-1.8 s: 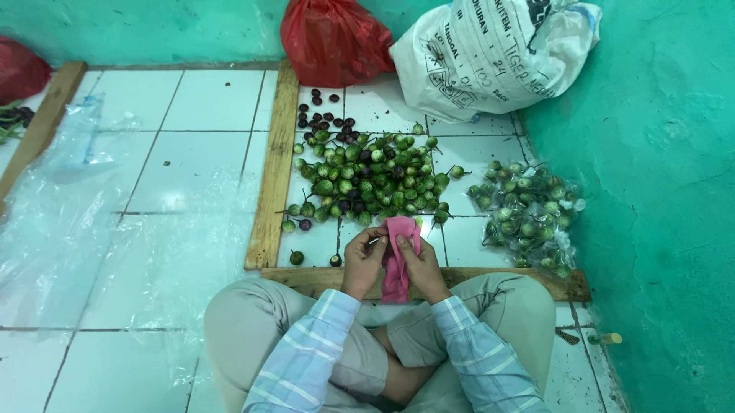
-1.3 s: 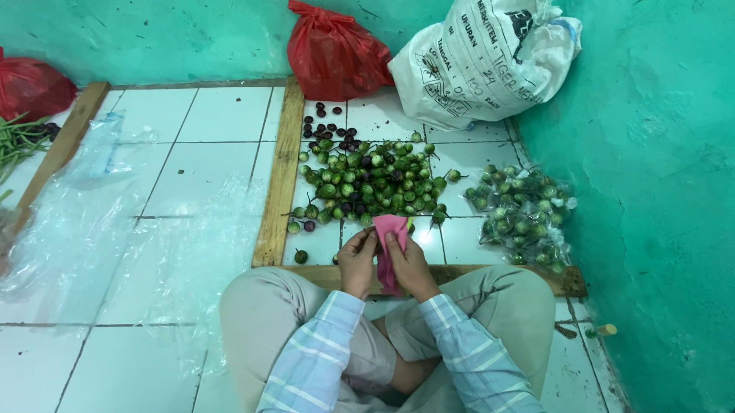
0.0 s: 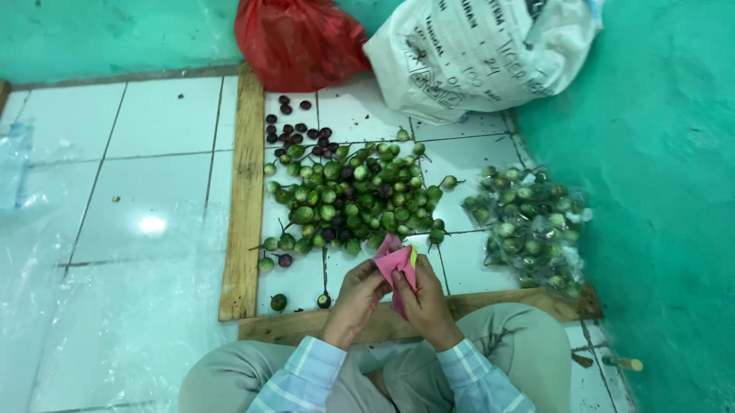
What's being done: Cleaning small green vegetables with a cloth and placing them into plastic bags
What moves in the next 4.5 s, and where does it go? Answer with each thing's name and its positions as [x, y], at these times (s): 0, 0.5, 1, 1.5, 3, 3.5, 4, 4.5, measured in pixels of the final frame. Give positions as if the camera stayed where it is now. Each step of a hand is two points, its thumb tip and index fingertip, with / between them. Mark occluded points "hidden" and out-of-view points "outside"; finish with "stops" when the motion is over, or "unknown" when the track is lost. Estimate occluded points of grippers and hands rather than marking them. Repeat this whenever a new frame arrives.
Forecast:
pink cloth: [396, 268] [413, 266] [402, 264] [404, 268] [412, 273] stops
left hand: [395, 264]/[396, 260] [383, 265]/[390, 257] [383, 265]/[391, 257] [399, 282]/[385, 246] [402, 273]/[401, 251] [394, 267]/[386, 242] [392, 265]/[388, 242] [404, 275]/[398, 253]
right hand: [397, 269]/[386, 271] [427, 256]/[413, 275] [404, 255]/[391, 265] [396, 266]/[398, 246] [423, 251]/[398, 252] [425, 264]/[400, 263] [417, 259]/[401, 263] [412, 258]/[397, 261]

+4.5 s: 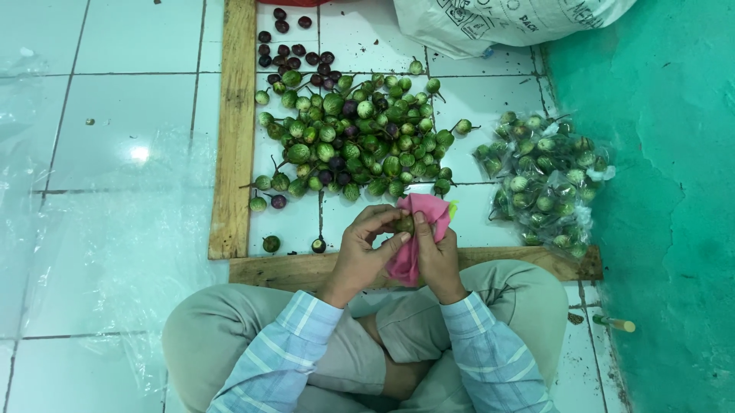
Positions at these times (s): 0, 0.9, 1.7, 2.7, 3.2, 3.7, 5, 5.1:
pink cloth: [418, 232] [415, 236] [453, 216] [442, 215] [428, 219] [421, 217] [415, 220] [421, 221]
small round green eggplant: [404, 224] [399, 229] [380, 230] [377, 239] stops
small round green eggplant: [271, 243] [271, 243] [271, 243] [271, 243] [329, 234] [401, 223] [393, 222] [397, 217]
left hand: [408, 235]/[403, 210] [409, 238]/[405, 213] [389, 236]/[374, 208] [338, 222]/[315, 218] [276, 232]/[278, 239] [395, 221]/[399, 210] [384, 219]/[387, 215] [390, 222]/[387, 210]
right hand: [419, 216]/[402, 218] [407, 222]/[397, 229] [478, 192]/[467, 191] [465, 196]/[452, 194] [450, 201]/[439, 199] [412, 216]/[405, 203] [414, 223]/[402, 223] [443, 212]/[413, 209]

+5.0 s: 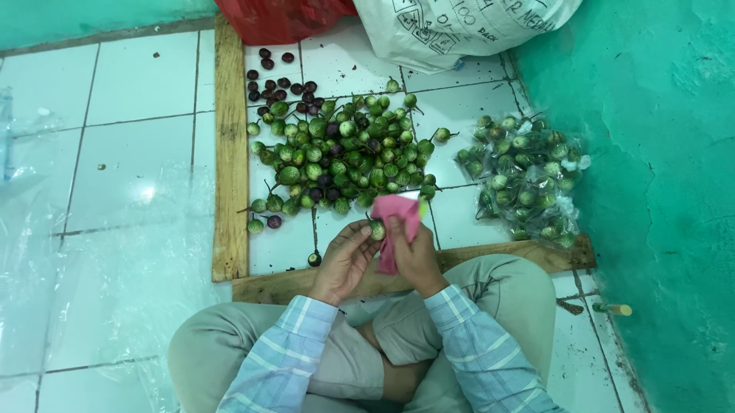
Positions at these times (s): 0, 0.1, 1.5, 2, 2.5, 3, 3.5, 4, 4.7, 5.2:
pink cloth: [395, 226] [400, 226] [399, 231] [392, 236] [396, 233] [393, 235] [399, 234] [389, 237] [392, 233] [389, 241]
left hand: [367, 228]/[370, 224] [372, 230]/[369, 219] [385, 235]/[381, 219] [385, 236]/[379, 217] [383, 233]/[379, 217] [378, 232]/[379, 226] [366, 227]/[369, 222] [373, 231]/[374, 217] [366, 228]/[372, 212] [384, 241]/[366, 210]
right hand: [394, 229]/[383, 230] [418, 215]/[393, 216] [394, 215]/[390, 231] [387, 225]/[381, 234] [389, 222]/[378, 230] [397, 208]/[374, 217] [408, 211]/[387, 222] [384, 237]/[381, 235] [382, 231]/[381, 244] [382, 233]/[375, 236]

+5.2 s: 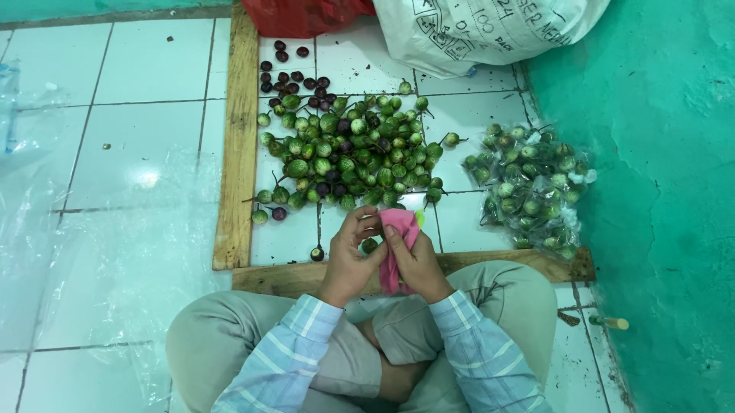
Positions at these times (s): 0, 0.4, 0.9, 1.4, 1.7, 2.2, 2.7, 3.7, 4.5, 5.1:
pink cloth: [396, 242] [409, 243] [401, 247] [401, 248] [407, 242] [409, 241] [439, 231] [429, 233] [418, 237] [407, 210]
small round green eggplant: [388, 229] [395, 231] [389, 234] [389, 237] [394, 236] [395, 234] [359, 237] [356, 247] stops
left hand: [392, 241]/[376, 209] [394, 241]/[392, 213] [390, 238]/[391, 221] [391, 239]/[391, 221] [402, 243]/[393, 223] [391, 233]/[391, 223] [359, 235]/[358, 234] [354, 248]/[351, 247] [346, 246]/[347, 254] [352, 199]/[345, 195]
right hand: [390, 233]/[382, 236] [408, 225]/[399, 231] [397, 224]/[391, 237] [401, 223]/[390, 242] [406, 218]/[403, 240] [406, 217]/[402, 237] [442, 203]/[438, 202] [431, 207]/[425, 212] [414, 217]/[413, 217] [404, 184]/[402, 187]

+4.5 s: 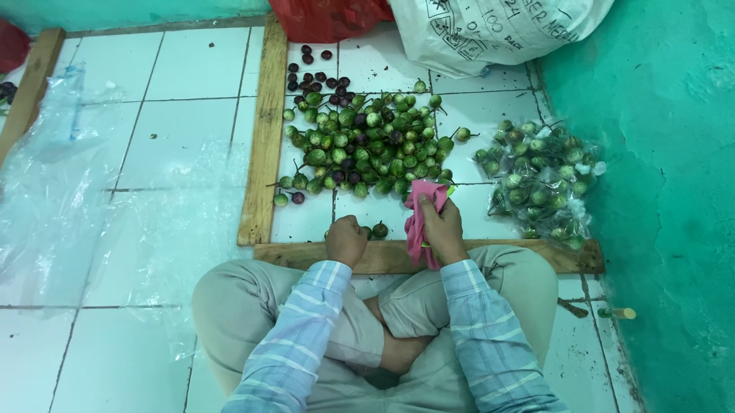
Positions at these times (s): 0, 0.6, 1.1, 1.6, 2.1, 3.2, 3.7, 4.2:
pink cloth: [423, 219] [412, 191] [415, 173] [420, 160] [402, 196] [398, 200] [385, 208] [391, 201]
small oval green eggplant: hidden hidden [374, 147] [392, 145] hidden [380, 199] stops
left hand: [358, 231]/[358, 239] [363, 185]/[357, 182] [379, 156]/[376, 148] [384, 140]/[385, 138] [388, 190]/[390, 189] [363, 194]/[368, 194] [372, 202]/[371, 194] [377, 201]/[374, 189]
right hand: [419, 199]/[420, 201] [409, 167]/[409, 172] [416, 150]/[414, 158] [418, 136]/[410, 143] [391, 180]/[398, 204] [401, 172]/[386, 184] [378, 196]/[380, 210] [398, 182]/[387, 200]

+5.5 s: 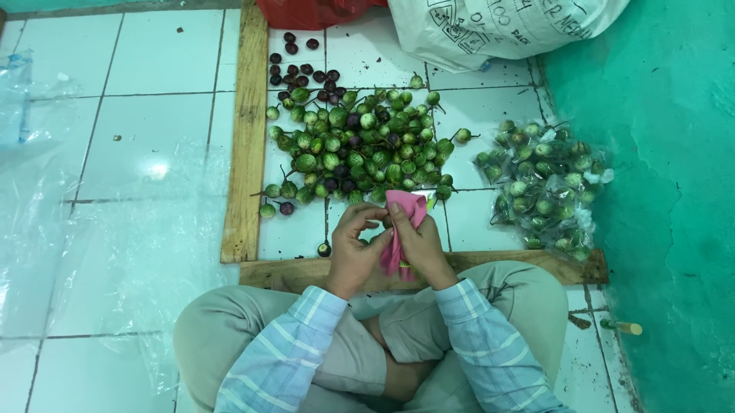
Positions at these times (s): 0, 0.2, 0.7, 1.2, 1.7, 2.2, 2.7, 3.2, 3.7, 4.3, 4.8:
pink cloth: [402, 226] [406, 227] [397, 229] [405, 222] [391, 222] [401, 216] [425, 209] [399, 231] [394, 226] [401, 229] [440, 213]
small oval green eggplant: [388, 221] [391, 219] [387, 217] [383, 214] [377, 218] [382, 219] [389, 220] [388, 221] [378, 209] [388, 215] [371, 213]
left hand: [392, 228]/[385, 211] [395, 229]/[388, 210] [393, 230]/[386, 213] [372, 215]/[377, 206] [366, 212]/[370, 205] [389, 227]/[371, 191] [389, 230]/[387, 201] [381, 225]/[389, 209] [375, 211]/[374, 195] [384, 222]/[384, 202] [366, 218]/[364, 204]
right hand: [394, 209]/[389, 228] [401, 205]/[394, 219] [391, 209]/[385, 226] [411, 201]/[396, 220] [381, 219]/[381, 220] [386, 210]/[388, 208] [428, 185]/[410, 196] [406, 208]/[379, 213] [394, 216]/[385, 239] [407, 207]/[389, 233] [435, 186]/[423, 202]

